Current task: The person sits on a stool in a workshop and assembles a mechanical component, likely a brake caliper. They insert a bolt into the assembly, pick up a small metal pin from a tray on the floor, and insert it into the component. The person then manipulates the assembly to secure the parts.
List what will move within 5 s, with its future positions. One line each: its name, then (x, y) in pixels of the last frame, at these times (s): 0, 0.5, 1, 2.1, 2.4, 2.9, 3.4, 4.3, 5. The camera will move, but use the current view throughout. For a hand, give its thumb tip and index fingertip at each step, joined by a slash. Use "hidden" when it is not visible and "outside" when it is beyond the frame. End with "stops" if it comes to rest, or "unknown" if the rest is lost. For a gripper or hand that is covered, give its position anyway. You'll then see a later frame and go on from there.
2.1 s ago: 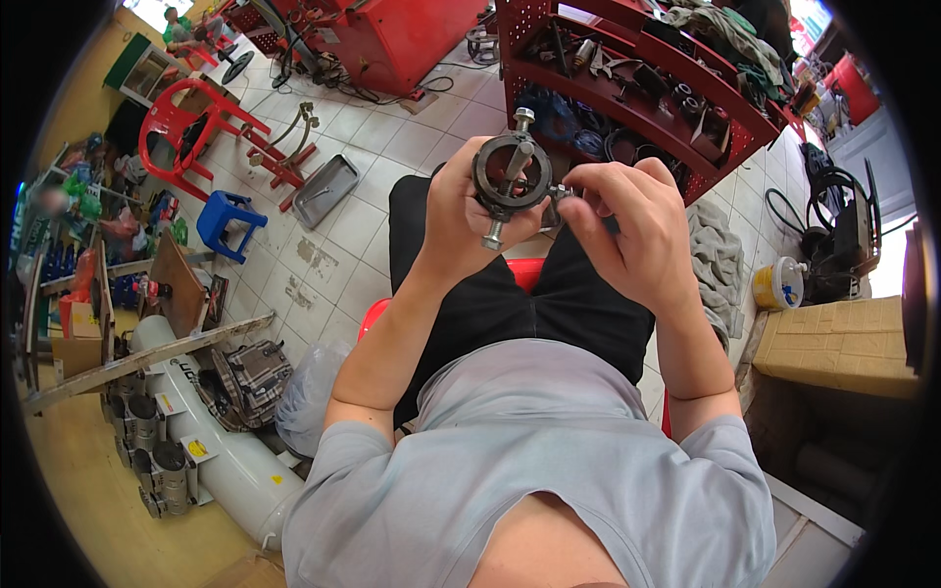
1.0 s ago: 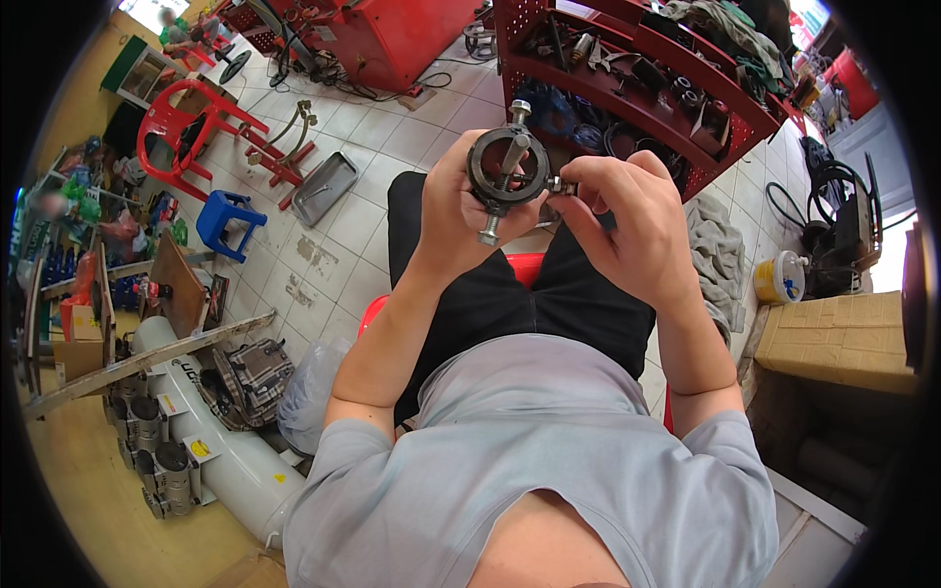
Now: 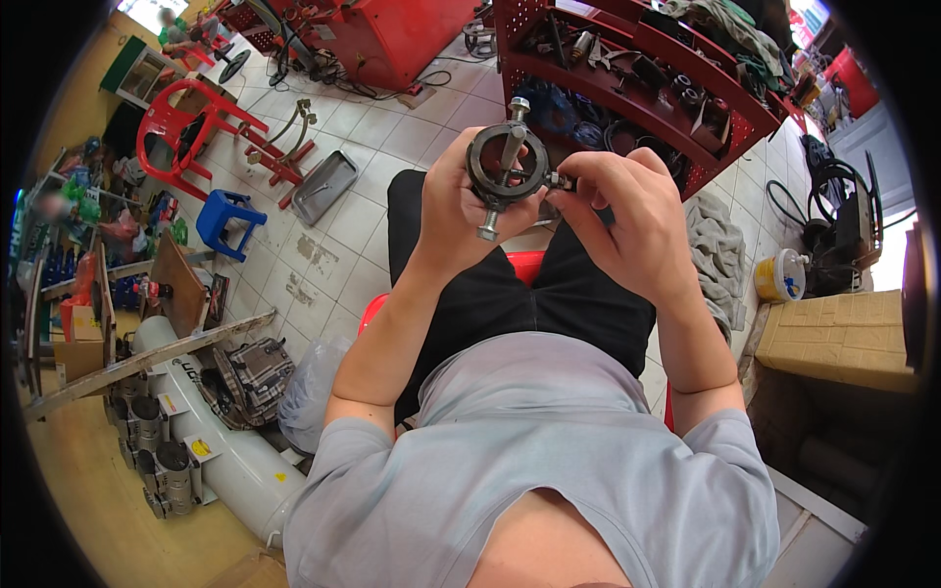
silver hex-head bolt: (560, 181) (558, 180) (557, 184) (558, 183) (554, 185) (553, 185) (563, 193) (552, 153) (571, 161)
left hand: (539, 196)/(516, 151) (540, 195)/(517, 152) (540, 199)/(521, 155) (540, 200)/(520, 156) (538, 200)/(517, 157) (538, 201)/(516, 157) (546, 205)/(517, 157) (542, 193)/(528, 146) (559, 199)/(538, 152)
right hand: (556, 201)/(570, 173) (556, 199)/(574, 187) (561, 190)/(573, 196) (556, 196)/(575, 193) (551, 198)/(569, 200) (554, 204)/(572, 192) (556, 208)/(565, 178) (560, 204)/(559, 158) (571, 182)/(576, 150)

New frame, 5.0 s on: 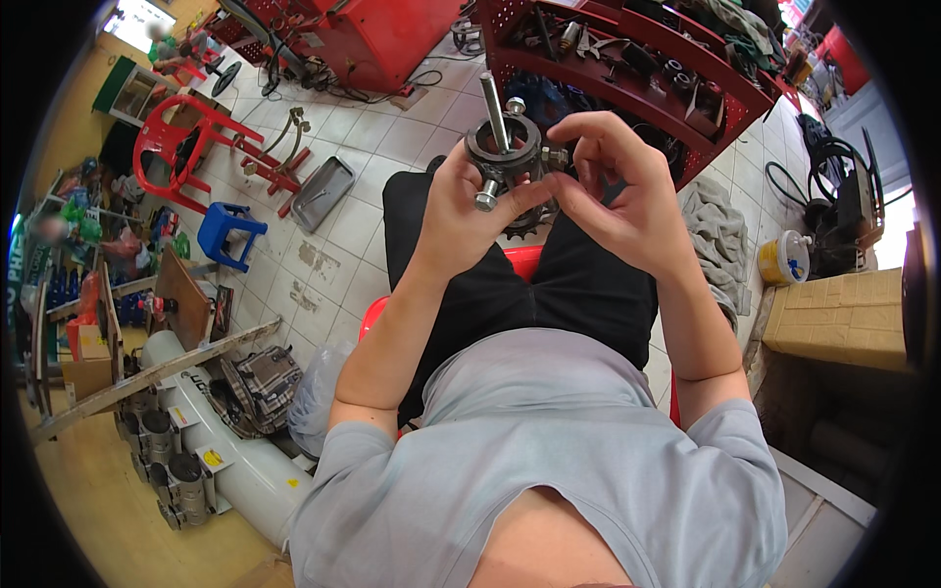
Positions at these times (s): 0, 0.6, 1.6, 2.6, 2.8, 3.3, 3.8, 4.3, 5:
dark cylindrical metal puller assembly with threaded rod: (510, 162) (513, 164) (517, 161) (506, 115) (490, 95) (493, 115) (535, 122) (551, 113) (550, 114)
left hand: (547, 193)/(522, 147) (549, 197)/(525, 142) (549, 195)/(530, 136) (535, 132)/(521, 106) (516, 105)/(507, 90) (495, 107)/(496, 108) (490, 209)/(488, 210) (492, 239)/(493, 241) (493, 236)/(493, 236)
right hand: (556, 176)/(559, 143) (557, 182)/(562, 154) (553, 167)/(560, 158) (531, 107)/(532, 102) (509, 80)/(509, 81) (494, 114)/(489, 110) (526, 128)/(531, 127) (543, 115)/(544, 126) (540, 127)/(543, 126)

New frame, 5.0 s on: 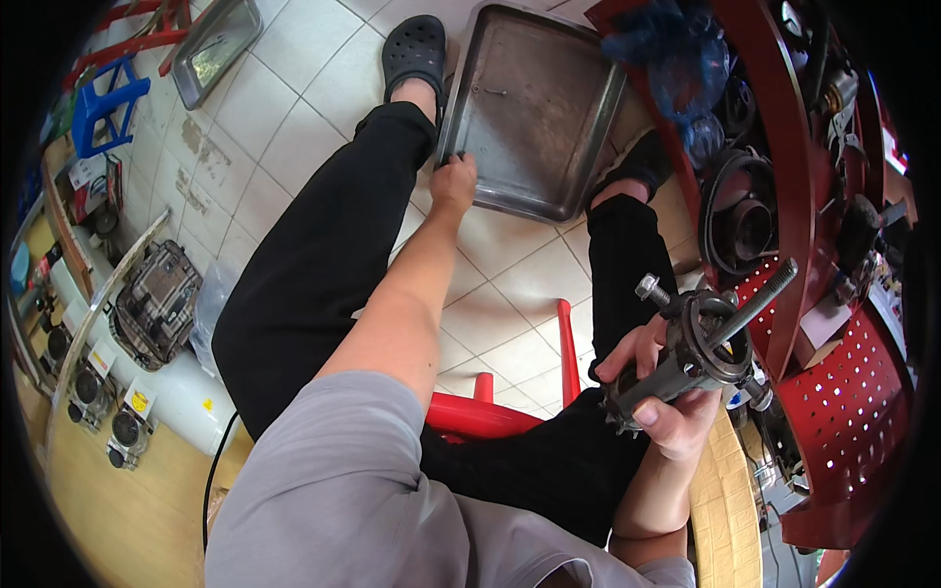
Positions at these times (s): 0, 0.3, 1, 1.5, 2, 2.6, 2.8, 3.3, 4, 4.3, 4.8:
dark cylindrical metal puller assembly with threaded rod: (685, 357) (677, 357) (654, 363) (653, 351) (646, 343) (643, 346) (645, 349) (645, 351) (645, 345) (644, 337) (654, 338)
left hand: (464, 168)/(464, 167) (463, 160)/(463, 158) (472, 164)/(462, 159) (483, 152)/(483, 141) (486, 153)/(482, 144) (488, 154)/(485, 145) (490, 153)/(486, 142) (511, 122)/(515, 127) (499, 100)/(493, 93) (502, 103)/(493, 97) (503, 103)/(491, 89)
right hand: (626, 417)/(657, 306) (617, 408)/(655, 307) (593, 424)/(631, 319) (588, 416)/(624, 317) (580, 407)/(615, 319) (579, 418)/(613, 322) (581, 420)/(618, 326) (582, 415)/(622, 321) (578, 415)/(614, 318) (581, 408)/(612, 304) (588, 410)/(624, 316)

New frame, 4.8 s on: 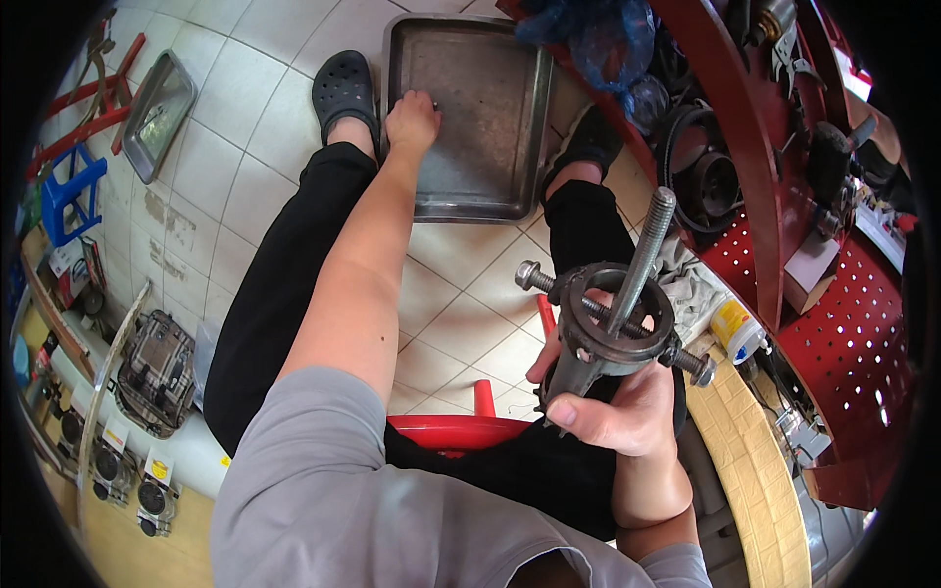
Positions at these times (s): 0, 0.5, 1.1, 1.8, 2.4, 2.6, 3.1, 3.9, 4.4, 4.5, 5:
dark cylindrical metal puller assembly with threaded rod: (603, 334) (594, 312) (566, 573) outside (501, 585) (504, 584) (500, 570) (495, 553) (486, 572) (490, 576) (508, 545)
slender silver bolt: (435, 104) (438, 156) (464, 512) outside (457, 563) (457, 574) (425, 542) (429, 548) (438, 552) (440, 555) (469, 522)
left hand: (439, 114)/(425, 102) (466, 94)/(458, 102) (443, 531)/(468, 513) outside (426, 582)/(448, 568) outside/(445, 580) (407, 548)/(417, 544) (420, 561)/(435, 548) (445, 563)/(458, 545) (442, 567)/(459, 548) (426, 527)/(435, 516)
right hand: (542, 420)/(568, 316) (530, 389)/(547, 306) outside/(549, 565) outside outside outside/(501, 586) (493, 575)/(493, 574) (469, 558)/(487, 551) (461, 578)/(480, 569) (464, 583)/(484, 574) (492, 554)/(500, 543)

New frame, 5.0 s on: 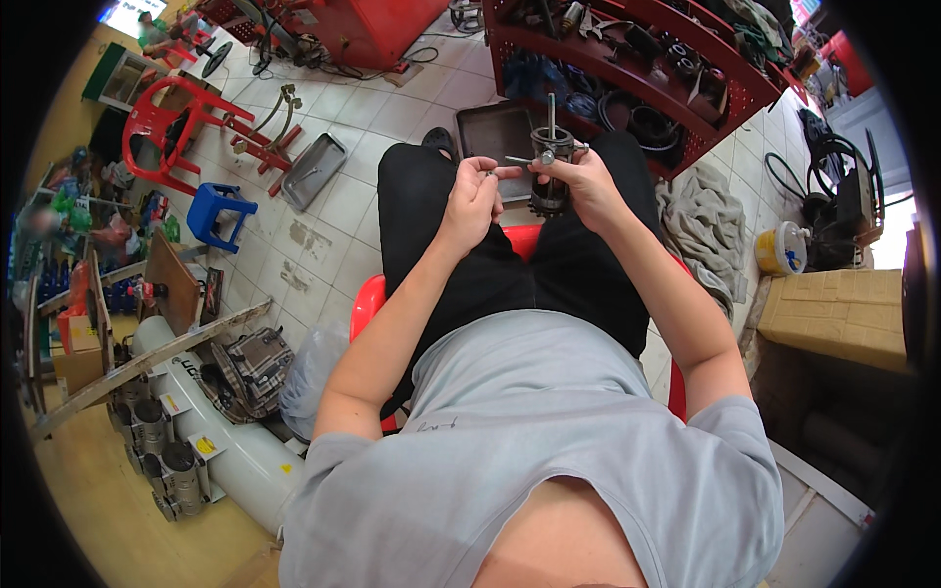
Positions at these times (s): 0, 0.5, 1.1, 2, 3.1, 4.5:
left hand: (493, 173)/(498, 165) (501, 172)/(505, 166) (499, 180)/(497, 166) (498, 175)/(499, 166) (515, 183)/(500, 158) (500, 180)/(496, 164)

